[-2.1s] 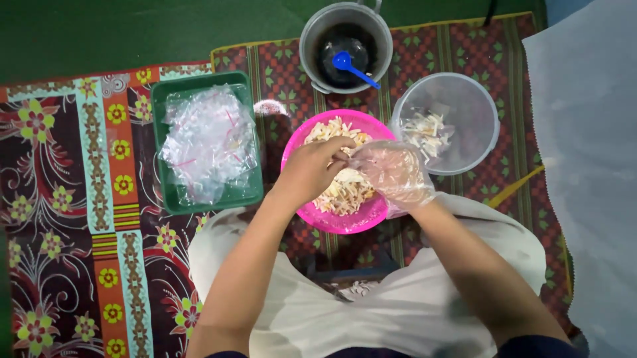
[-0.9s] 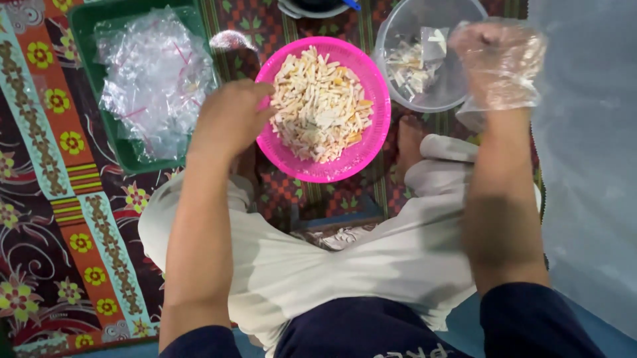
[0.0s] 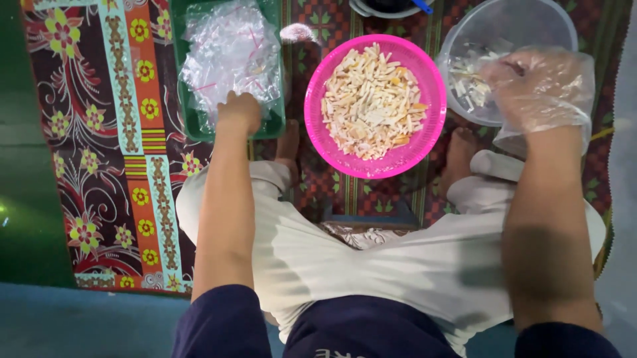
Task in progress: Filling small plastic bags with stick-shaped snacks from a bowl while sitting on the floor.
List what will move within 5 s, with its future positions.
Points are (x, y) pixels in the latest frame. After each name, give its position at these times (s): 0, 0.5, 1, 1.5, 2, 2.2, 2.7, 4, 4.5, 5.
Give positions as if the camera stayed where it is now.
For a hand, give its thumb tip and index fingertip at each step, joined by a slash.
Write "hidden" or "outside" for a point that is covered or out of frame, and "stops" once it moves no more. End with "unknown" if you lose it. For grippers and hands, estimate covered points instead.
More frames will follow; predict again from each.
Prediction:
small clear plastic bag: hidden (342, 51) (400, 69) (399, 70) (400, 80) (407, 89) (408, 90) (375, 76) (361, 81) (376, 89)
left hand: (245, 122)/(249, 116) (340, 65)/(323, 56) (368, 53)/(371, 52) (379, 86)/(375, 47) (378, 65)/(374, 56) (388, 89)/(399, 60) (394, 106)/(394, 105) (364, 89)/(364, 89) (349, 86)/(349, 87) (361, 97)/(365, 96)
right hand: (493, 72)/(504, 67) (425, 107)/(431, 74) (426, 81)/(434, 79) (429, 77)/(430, 74) (422, 86)/(436, 59) (423, 93)/(429, 56) (409, 91)/(416, 81) (437, 88)/(436, 88) (424, 126)/(419, 120) (406, 94)/(406, 77)

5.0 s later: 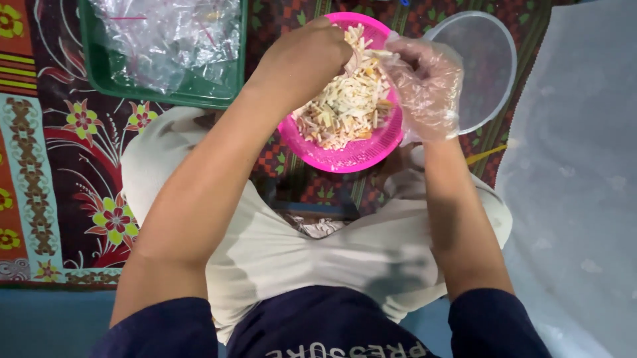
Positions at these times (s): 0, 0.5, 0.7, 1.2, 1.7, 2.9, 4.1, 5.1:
small clear plastic bag: (353, 58) (361, 67) (350, 50) (344, 51) (348, 55) (368, 67) (370, 69) (373, 81)
left hand: (336, 63)/(338, 63) (341, 70)/(342, 67) (333, 58)/(334, 56) (328, 56)/(327, 54) (330, 59)/(328, 53) (347, 72)/(345, 72) (362, 79)/(373, 67) (358, 80)/(363, 79)
right hand: (388, 70)/(393, 51) (381, 65)/(383, 61) (361, 97)/(356, 103) (346, 117)/(345, 113) (378, 74)/(381, 54) (371, 79)/(382, 54) (376, 81)/(377, 66) (384, 89)/(374, 83)

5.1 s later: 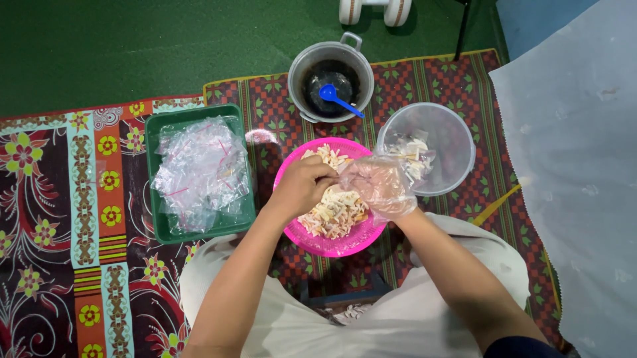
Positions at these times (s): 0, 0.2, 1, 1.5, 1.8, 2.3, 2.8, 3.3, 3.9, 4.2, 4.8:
small clear plastic bag: (342, 179) (342, 181) (400, 148) (400, 148) (400, 148) (400, 148) (400, 148) hidden hidden hidden hidden
small clear plastic bag: hidden hidden hidden hidden hidden (240, 181) (331, 144) (341, 139) (354, 167) (353, 157) (349, 161)
left hand: (335, 181)/(337, 180) (331, 184)/(338, 183) (293, 188)/(295, 171) (213, 192)/(218, 180) (232, 220)/(230, 218) (237, 177)/(234, 181) (318, 152)/(308, 133) (314, 137)/(316, 135) (343, 170)/(346, 165) (340, 165)/(341, 163) (351, 177)/(348, 175)
right hand: (351, 182)/(342, 181) (347, 186)/(343, 182) (462, 135)/(463, 128) (441, 133)/(445, 133) (427, 137)/(433, 132) (414, 145)/(418, 136) (348, 166)/(353, 146) (359, 148)/(364, 152) (362, 173)/(366, 169) (361, 159)/(365, 152) (360, 164)/(358, 159)

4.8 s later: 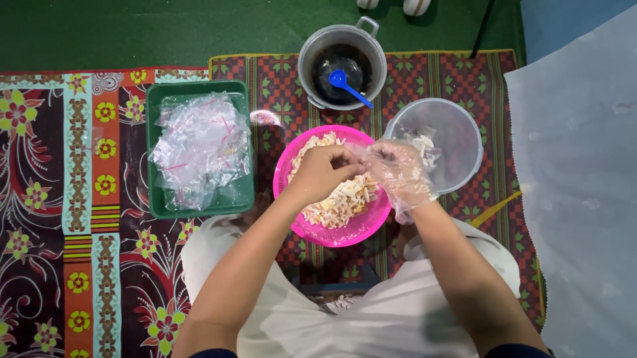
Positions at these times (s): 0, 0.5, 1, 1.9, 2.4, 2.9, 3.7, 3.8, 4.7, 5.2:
small clear plastic bag: (358, 154) (363, 152) (369, 159) (363, 155) (344, 150) (322, 144) (318, 143) stops
left hand: (358, 171)/(356, 168) (355, 167)/(351, 160) (342, 169)/(358, 164) (356, 166)/(352, 165) (333, 156)/(334, 151) (319, 142)/(316, 139) (311, 144)/(309, 142) (308, 143)/(307, 142) (314, 149)/(305, 146) (310, 145)/(305, 142)
right hand: (369, 158)/(367, 152) (362, 156)/(361, 149) (373, 164)/(375, 163) (361, 154)/(365, 140) (369, 154)/(366, 148) (342, 178)/(345, 179) (331, 199)/(324, 154) (346, 193)/(341, 170) (329, 211)/(329, 190) (352, 164)/(364, 170)

